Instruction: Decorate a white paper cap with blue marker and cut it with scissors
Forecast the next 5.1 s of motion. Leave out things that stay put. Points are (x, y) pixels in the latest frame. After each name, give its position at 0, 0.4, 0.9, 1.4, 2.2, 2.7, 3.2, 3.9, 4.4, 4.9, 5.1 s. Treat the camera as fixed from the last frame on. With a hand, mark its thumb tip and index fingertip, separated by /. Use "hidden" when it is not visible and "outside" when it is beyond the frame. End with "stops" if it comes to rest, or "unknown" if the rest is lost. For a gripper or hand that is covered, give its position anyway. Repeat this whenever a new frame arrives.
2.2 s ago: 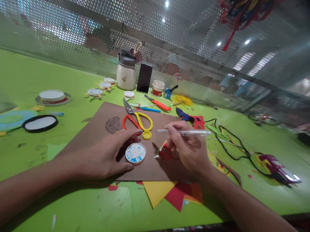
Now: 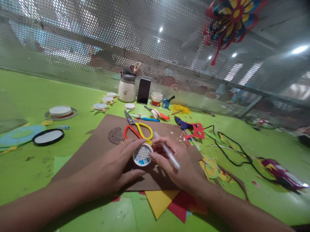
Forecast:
white paper cap with blue grid pattern: (143, 155) (140, 156) (140, 159) (140, 161) (140, 163) (139, 157) (139, 159) (143, 159) (144, 156) (141, 157) (141, 159)
translucent white marker pen: (167, 151) (166, 154) (176, 118) (156, 112) (119, 104) (166, 106) (186, 137) (175, 164) (175, 174) (174, 165) (174, 163)
white paper cap with yellow tabs: (155, 113) (155, 113) (155, 113) (133, 109) (115, 105) (119, 104) stops
left hand: (142, 171)/(148, 143) (147, 167)/(148, 149) (143, 169)/(144, 150) (139, 174)/(144, 150) (138, 175)/(144, 154) (141, 170)/(143, 152) (144, 174)/(140, 153) (146, 169)/(145, 142) (147, 170)/(144, 151) (146, 165)/(142, 155) (145, 166)/(139, 157)
right hand: (152, 155)/(151, 147) (149, 157)/(150, 148) (166, 118)/(168, 114) (152, 110)/(154, 106) (115, 104)/(115, 99) (155, 100)/(153, 104) (171, 131)/(172, 134) (151, 160)/(153, 152) (148, 163)/(152, 155) (154, 155)/(153, 151) (156, 153)/(154, 149)

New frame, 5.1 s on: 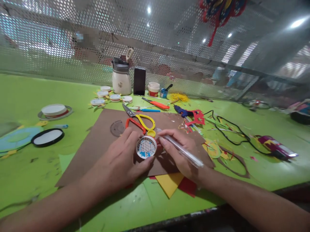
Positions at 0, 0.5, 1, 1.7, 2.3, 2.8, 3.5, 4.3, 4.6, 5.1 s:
white paper cap with blue grid pattern: (146, 148) (144, 148) (141, 144) (146, 152) (144, 153) (140, 143) (134, 131) (137, 148) (137, 151) (138, 148)
translucent white marker pen: (180, 148) (176, 133) (166, 137) stops
scissors with red and yellow handles: (134, 117) (134, 117) (134, 117) (134, 117) (131, 114) (181, 102) (188, 146) (179, 150) (180, 150) (185, 133)
left hand: (152, 154)/(145, 146) (150, 154)/(144, 147) (147, 149)/(139, 143) (149, 160)/(149, 146) (147, 160)/(151, 141) (145, 150)/(145, 137) (136, 140)/(133, 119) (141, 153)/(145, 147) (137, 158)/(143, 146) (141, 153)/(142, 147)
right hand: (161, 140)/(158, 137) (174, 133)/(163, 125) (181, 119)/(175, 114) (150, 120)/(151, 115) (131, 119)/(133, 116) (173, 109)/(166, 109) (186, 156)/(177, 150) (182, 159)/(169, 148) (190, 159)/(173, 146) (187, 138)/(185, 129)

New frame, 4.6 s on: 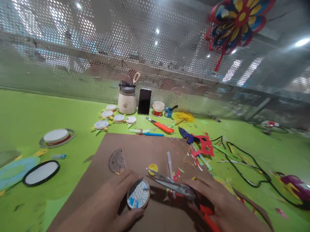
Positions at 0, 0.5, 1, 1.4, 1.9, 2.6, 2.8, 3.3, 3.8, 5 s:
white paper cap with blue grid pattern: (139, 195) (139, 192) (138, 191) (136, 184) (139, 181) (127, 173) (127, 171) (135, 171) (136, 178) (133, 166)
scissors with red and yellow handles: (188, 192) (193, 165) (190, 165) (193, 162) (194, 164) (188, 198) (184, 195) (196, 185) (190, 175) (190, 187)
left hand: (138, 206)/(145, 187) (142, 202)/(144, 188) (143, 203)/(143, 188) (142, 193)/(143, 174) (143, 196)/(145, 171) (114, 175)/(134, 161) (117, 174)/(135, 161) (139, 182)/(137, 158) (144, 190)/(133, 174) (135, 177)/(128, 147)
right hand: (201, 209)/(180, 187) (195, 174)/(192, 160) (197, 175)/(193, 161) (197, 170)/(193, 157) (193, 175)/(189, 157) (190, 221)/(181, 208) (192, 214)/(178, 206) (192, 203)/(186, 185) (184, 187)/(185, 172) (187, 203)/(182, 185)

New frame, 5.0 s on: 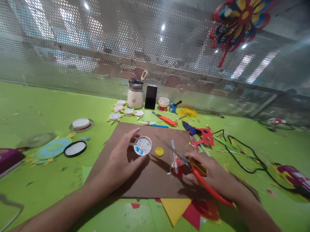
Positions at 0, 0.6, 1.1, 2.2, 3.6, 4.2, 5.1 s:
white paper cap with blue grid pattern: (143, 146) (144, 149) (144, 150) (141, 153) (151, 171) (156, 167) (156, 162)
scissors with red and yellow handles: (188, 164) (187, 156) (187, 155) (188, 163) (170, 150) (175, 147) (175, 147)
left hand: (144, 153)/(139, 131) (146, 155)/(143, 141) (147, 156)/(144, 141) (149, 160)/(137, 149) (160, 182)/(147, 167) (160, 180)/(153, 162) (156, 173)/(155, 153)
right hand: (185, 175)/(182, 163) (184, 166)/(184, 157) (184, 164)/(184, 155) (183, 171)/(181, 160) (159, 172)/(160, 154) (164, 167)/(165, 150) (164, 167)/(165, 150)

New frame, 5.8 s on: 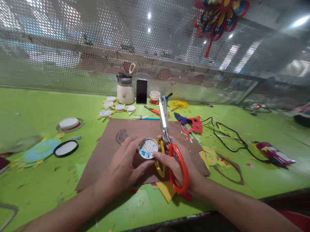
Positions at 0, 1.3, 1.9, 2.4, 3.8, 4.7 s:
white paper cap with blue grid pattern: (148, 148) (146, 152) (143, 146) (119, 134) (118, 151) (119, 154)
scissors with red and yellow handles: (166, 137) (164, 139) (167, 136) (183, 151) (183, 165) (186, 165)
left hand: (150, 158)/(147, 141) (151, 160)/(145, 143) (144, 153)/(140, 136) (117, 147)/(115, 119) (122, 170)/(120, 125) (122, 171)/(121, 124)
right hand: (153, 154)/(157, 140) (150, 157)/(156, 141) (155, 148)/(157, 140) (184, 172)/(174, 159) (186, 193)/(172, 164) (181, 186)/(172, 167)

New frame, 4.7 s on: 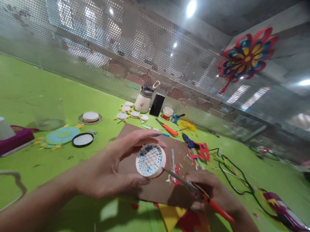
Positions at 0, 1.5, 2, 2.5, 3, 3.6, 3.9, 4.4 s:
left hand: (147, 178)/(159, 134) (143, 179)/(164, 147) (145, 178)/(164, 147) (147, 179)/(164, 147) (146, 180)/(165, 148) (148, 178)/(164, 148) (149, 178)/(165, 148) (149, 175)/(164, 146)
right hand: (189, 213)/(181, 189) (187, 207)/(180, 191) (187, 206)/(181, 192) (186, 204)/(180, 191) (188, 205)/(180, 194) (188, 202)/(179, 196) (186, 203)/(182, 201) (186, 201)/(182, 199)

